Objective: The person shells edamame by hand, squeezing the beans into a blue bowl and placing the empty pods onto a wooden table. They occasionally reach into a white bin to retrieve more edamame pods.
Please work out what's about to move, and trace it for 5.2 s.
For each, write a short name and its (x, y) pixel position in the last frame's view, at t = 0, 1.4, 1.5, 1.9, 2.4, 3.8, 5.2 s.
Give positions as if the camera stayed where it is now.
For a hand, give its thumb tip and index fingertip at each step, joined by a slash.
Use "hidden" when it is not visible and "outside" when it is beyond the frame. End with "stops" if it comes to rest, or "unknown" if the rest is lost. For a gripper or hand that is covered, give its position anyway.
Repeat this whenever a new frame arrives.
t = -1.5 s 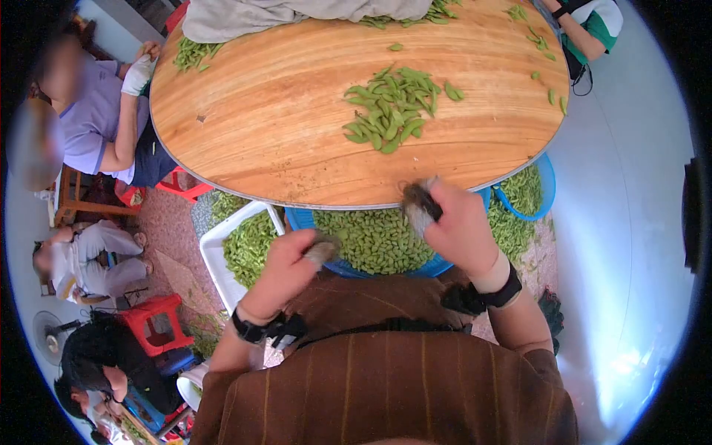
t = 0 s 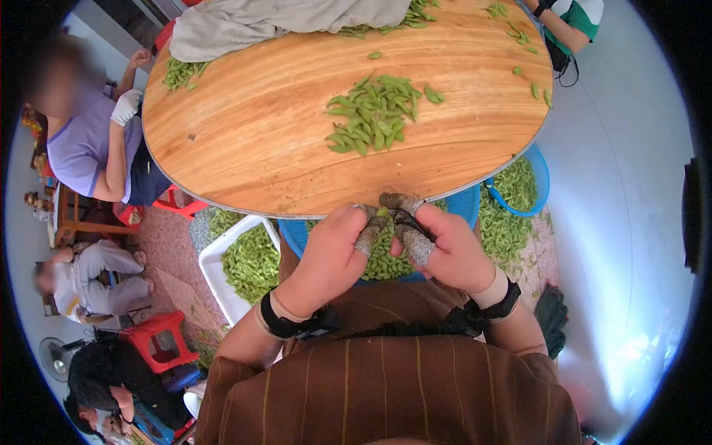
small black snips: (409, 221) (523, 150) (461, 146) (429, 161) (413, 127) (411, 217) (419, 238)
green edamame pod: hidden hidden hidden hidden hidden (390, 212) (391, 234)
left hand: (357, 243)/(369, 226) (259, 274)/(244, 271) (278, 262)/(268, 256) (356, 230)/(360, 223) (298, 248)/(296, 229) (372, 224)/(372, 219) (377, 251)/(377, 261)
right hand: (409, 244)/(396, 229) (508, 152)/(511, 139) (447, 152)/(450, 133) (408, 170)/(412, 164) (413, 138)/(411, 116) (409, 238)/(392, 224) (406, 250)/(411, 237)

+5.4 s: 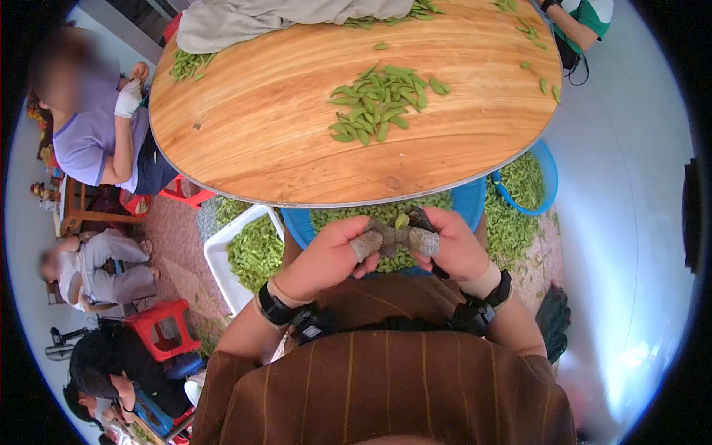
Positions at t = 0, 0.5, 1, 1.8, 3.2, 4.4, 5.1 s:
small black snips: (422, 222) (416, 223) (432, 221) (406, 209) (417, 215) (396, 231) (404, 235)
green edamame pod: hidden hidden hidden hidden (392, 210) (383, 242) hidden
left hand: (383, 238)/(379, 250) (383, 235)/(381, 250) (379, 231)/(377, 244) (294, 261)/(291, 265) (375, 227)/(377, 212) (370, 249)/(372, 250) (353, 255)/(359, 265)
right hand: (405, 235)/(402, 237) (395, 240)/(397, 236) (422, 224)/(428, 210) (392, 228)/(398, 210) (414, 231)/(399, 207) (403, 248)/(406, 230) (390, 249)/(400, 247)

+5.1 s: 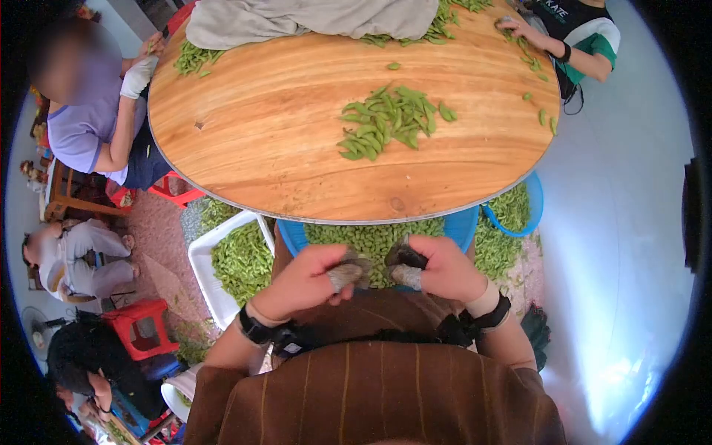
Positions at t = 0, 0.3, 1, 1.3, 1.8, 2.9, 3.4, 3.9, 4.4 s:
small black snips: (408, 256) (435, 166) (434, 230) (422, 232) (417, 237) (425, 253) (412, 253) (422, 209) (434, 188)
green edamame pod: hidden (410, 170) (404, 204) (392, 214) (395, 234) (388, 247) (389, 261) hidden hidden
green edamame pod: hidden hidden (402, 151) (402, 151) (402, 151) (402, 151) (402, 151) (402, 151) (408, 187)
left hand: (360, 273)/(364, 282) (271, 261)/(261, 264) (398, 223)/(407, 221) (386, 234)/(390, 218) (380, 243)/(385, 230) (380, 261)/(389, 264) (374, 263)/(374, 267) (303, 275)/(302, 266) (339, 249)/(337, 239)
right hand: (396, 269)/(403, 266) (412, 179)/(425, 168) (412, 237)/(415, 222) (416, 243)/(406, 221) (412, 254)/(398, 235) (417, 262)/(417, 242) (410, 260)/(415, 250) (405, 223)/(412, 213) (419, 202)/(422, 183)

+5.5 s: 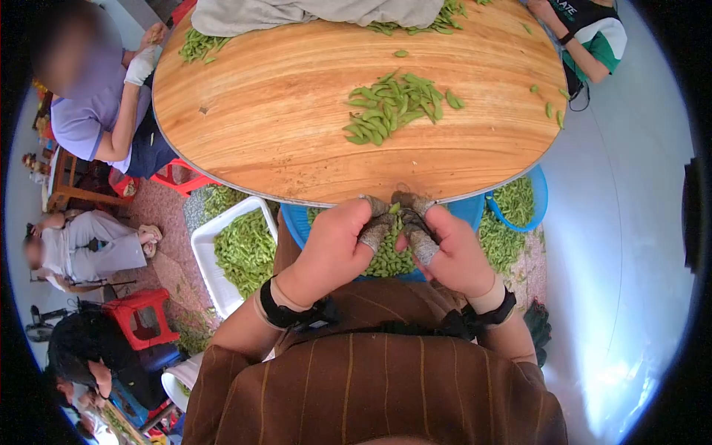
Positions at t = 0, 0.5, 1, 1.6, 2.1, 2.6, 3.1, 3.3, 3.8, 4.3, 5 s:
small black snips: (418, 221) (416, 233) (421, 229) (419, 220) (439, 131) (440, 210) (445, 202) (440, 162) (422, 207) (404, 253) (412, 247)
green edamame pod: (395, 209) (396, 224) (393, 235) hidden hidden hidden hidden hidden hidden hidden hidden
green edamame pod: hidden hidden hidden hidden hidden hidden (419, 200) (414, 160) (401, 201) (381, 249) (398, 242)
left hand: (365, 232)/(381, 214) (374, 223)/(389, 224) (376, 232)/(389, 239) (297, 254)/(301, 242) (302, 255)/(303, 244) (401, 240)/(404, 223) (406, 216)/(417, 212) (403, 177)/(411, 179) (379, 221)/(383, 216) (368, 254)/(377, 261) (388, 247)/(395, 257)
right hand: (414, 239)/(397, 209) (413, 251)/(398, 239) (409, 237)/(400, 229) (412, 231)/(415, 218) (435, 142)/(446, 134) (420, 228)/(420, 216) (435, 220)/(424, 198) (435, 177)/(419, 148) (419, 219)/(399, 205) (403, 267)/(391, 256) (410, 255)/(398, 249)

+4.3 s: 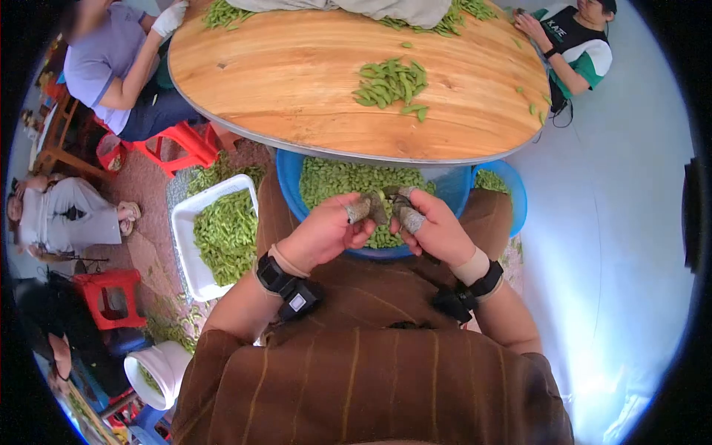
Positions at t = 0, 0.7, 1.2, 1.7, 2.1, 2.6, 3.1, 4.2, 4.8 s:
small black snips: (403, 204) (409, 203) (429, 190) (422, 192) (413, 195) (415, 191) (412, 198) (421, 191) (410, 200)
green edamame pod: (380, 197) (396, 196) (406, 205) (397, 201) (379, 191) (391, 191) (389, 191) (401, 193) (389, 206)
left hand: (369, 200)/(376, 209) (386, 200)/(392, 212) (404, 217)/(403, 221) (394, 207)/(396, 216) (371, 203)/(369, 209) (382, 203)/(380, 209) (376, 203)/(373, 197) (390, 192)/(398, 203) (387, 212)/(386, 225)
right hand: (401, 217)/(389, 207) (408, 208)/(395, 204) (417, 193)/(416, 200) (410, 196)/(406, 201) (405, 205)/(400, 196) (403, 202)/(399, 198) (407, 208)/(393, 191) (407, 199)/(406, 198) (399, 209)/(399, 211)

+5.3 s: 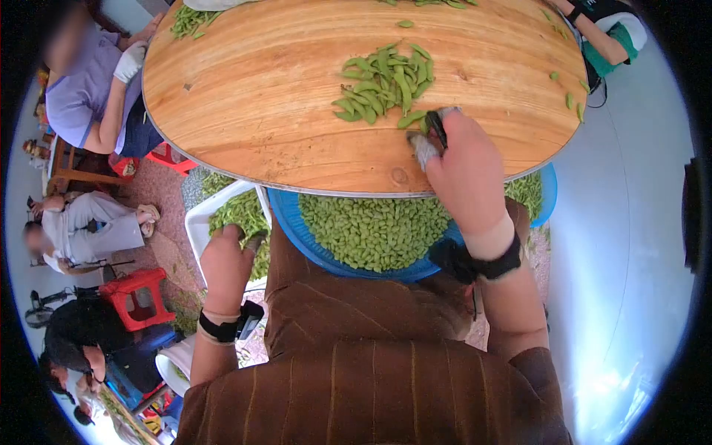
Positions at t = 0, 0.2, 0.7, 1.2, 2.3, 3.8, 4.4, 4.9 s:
small black snips: (436, 129) (450, 136) (472, 201) (445, 227) hidden (446, 215) (441, 218) (439, 231)
short green edamame pod: (424, 127) (431, 130) (431, 210) (420, 215) (397, 230) hidden hidden hidden
long green edamame pod: (411, 118) (411, 118) (411, 118) (411, 118) (411, 118) (410, 219) (410, 231) (411, 218)
left hand: (244, 237)/(238, 241) (297, 236)/(297, 227) (412, 234)/(419, 226) (399, 234)/(410, 224) (388, 224)/(396, 233) (396, 239)/(405, 227) (404, 241)/(419, 217) (397, 236)/(409, 223)
right hand: (436, 148)/(444, 132) (448, 147)/(454, 132) (444, 225)/(441, 198) (437, 246)/(426, 223) (430, 253)/(419, 227) (426, 231)/(429, 215) (441, 221)/(426, 227) (433, 248)/(419, 219)

